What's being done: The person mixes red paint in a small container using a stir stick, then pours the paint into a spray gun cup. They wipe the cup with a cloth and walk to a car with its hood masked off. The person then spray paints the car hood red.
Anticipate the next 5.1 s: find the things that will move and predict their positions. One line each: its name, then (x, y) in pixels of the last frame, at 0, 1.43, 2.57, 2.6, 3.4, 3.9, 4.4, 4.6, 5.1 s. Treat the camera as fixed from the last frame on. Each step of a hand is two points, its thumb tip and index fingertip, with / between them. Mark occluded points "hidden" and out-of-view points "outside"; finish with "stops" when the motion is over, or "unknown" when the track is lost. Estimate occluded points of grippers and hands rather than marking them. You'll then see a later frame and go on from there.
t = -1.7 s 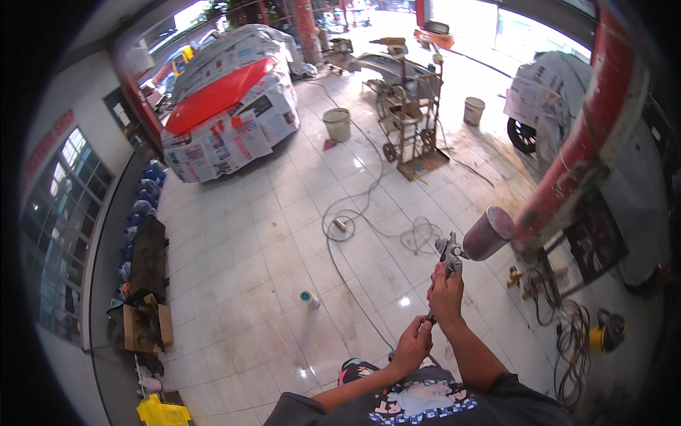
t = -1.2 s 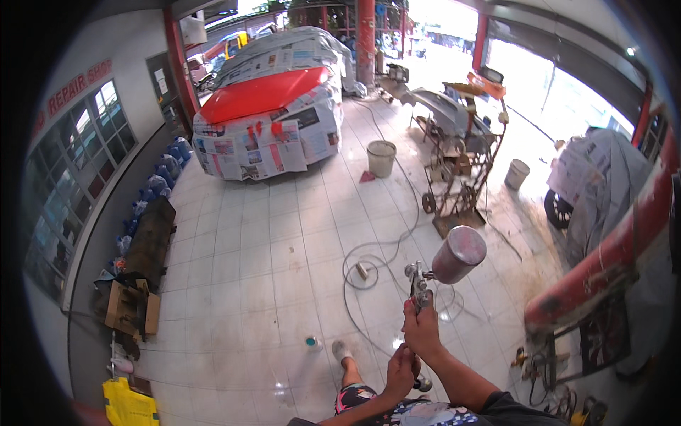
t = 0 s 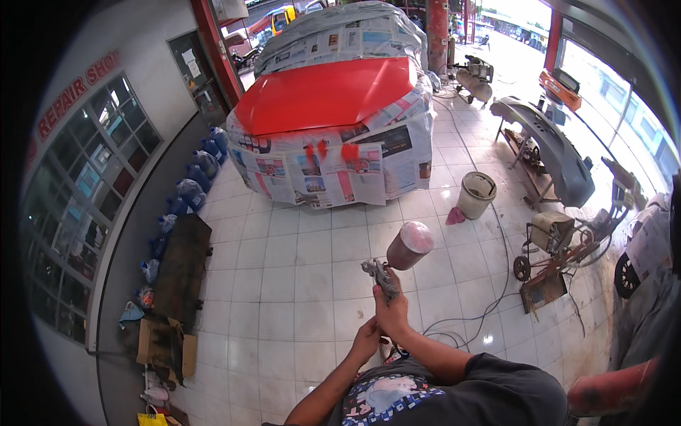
metal spray gun with paint cup: (387, 272) (332, 155) (316, 159) (313, 158) (313, 159) (339, 155) (302, 139) (292, 140) (268, 138)
long air hose with coupler: (392, 349) hidden hidden hidden hidden hidden (281, 175) (271, 177) (252, 174)
left hand: (383, 324)/(388, 317) (245, 257)/(245, 258) (235, 221)/(237, 222) (236, 220)/(237, 221) (238, 225)/(239, 226) (251, 213)/(252, 214) (288, 169)/(291, 171) (280, 170)/(285, 173) (260, 169)/(266, 171)
right hand: (377, 286)/(381, 279) (322, 160)/(331, 154) (307, 162)/(317, 157) (305, 161)/(315, 157) (303, 163)/(311, 160) (329, 158)/(340, 153) (293, 141)/(297, 146) (284, 142)/(285, 150) (260, 141)/(263, 147)

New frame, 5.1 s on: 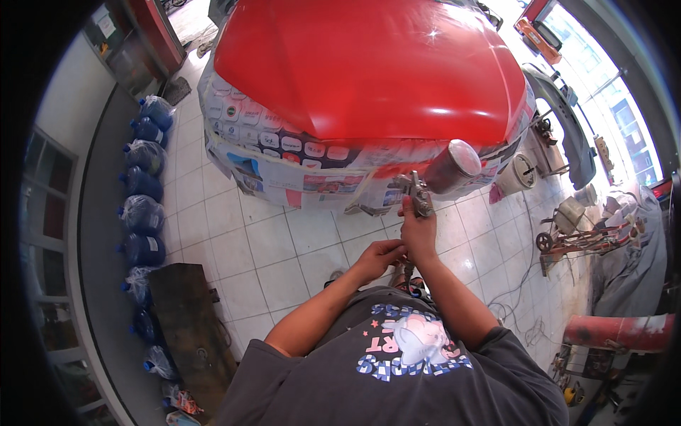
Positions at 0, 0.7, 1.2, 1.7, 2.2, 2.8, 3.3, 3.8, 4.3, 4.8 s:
metal spray gun with paint cup: (425, 186) (420, 190) (414, 182) (510, 181) (552, 171) (512, 164) (379, 162) (404, 145) (524, 152) (567, 149)
long air hose with coupler: (408, 273) (410, 281) (449, 279) (482, 275) (527, 257) (485, 272) (363, 291) (371, 282) (465, 263) (515, 241)
left hand: (404, 249)/(412, 248) (356, 296)/(363, 291) (305, 320)/(303, 321) (315, 308)/(314, 308) (329, 299)/(326, 300) (315, 294)/(312, 291) (248, 291)/(248, 293) (255, 298)/(257, 298) (261, 287)/(259, 283) (293, 267)/(290, 262)
right hand: (405, 194)/(405, 201) (398, 208)/(406, 191) (397, 200)/(407, 179) (496, 186)/(494, 194) (541, 171)/(541, 172) (498, 170)/(495, 180) (355, 180)/(364, 165) (383, 161)/(386, 159) (508, 155)/(506, 165) (555, 146)/(558, 145)

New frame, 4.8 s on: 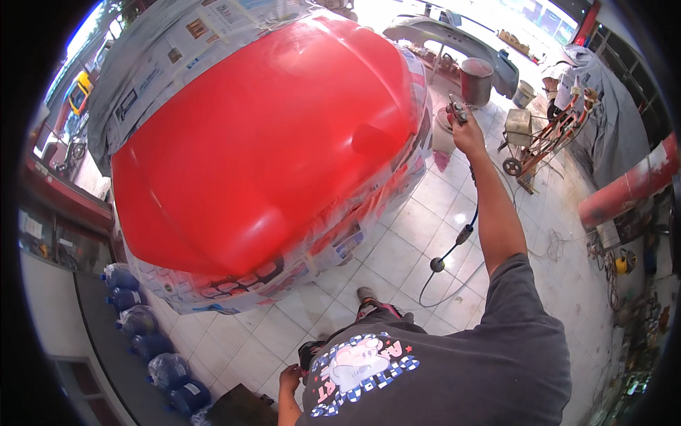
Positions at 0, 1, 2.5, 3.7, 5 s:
metal spray gun with paint cup: (462, 104) (231, 289) (431, 98) (189, 272) (435, 71)
long air hose with coupler: (464, 234) (281, 390) (432, 228) (255, 379) (432, 203)
left hand: (301, 367)/(297, 363) (245, 382)/(244, 380) (268, 356)/(266, 352) (246, 379)/(245, 375) (272, 360)/(270, 356)
right hand: (448, 111)/(450, 106) (220, 303)/(225, 289) (415, 101)/(424, 104) (183, 288)/(191, 281) (415, 74)/(426, 75)

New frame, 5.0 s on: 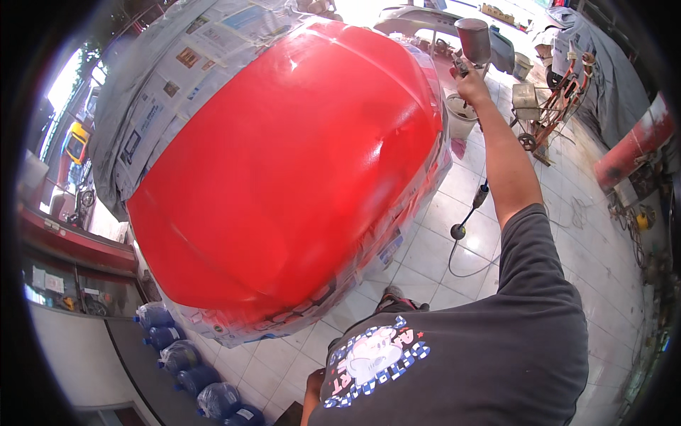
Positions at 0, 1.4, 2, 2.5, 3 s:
metal spray gun with paint cup: (465, 62) (215, 282) (377, 90) (472, 67) (522, 224)
long air hose with coupler: (480, 196) (339, 386) (431, 249) (478, 196) (511, 299)
left hand: (332, 369)/(328, 365) (304, 396)/(304, 394) (313, 381)/(309, 376) (337, 372)/(333, 368) (384, 340)/(376, 333)
right hand: (447, 67)/(456, 67) (211, 301)/(225, 292) (357, 101)/(364, 109) (458, 73)/(465, 68) (511, 241)/(518, 220)

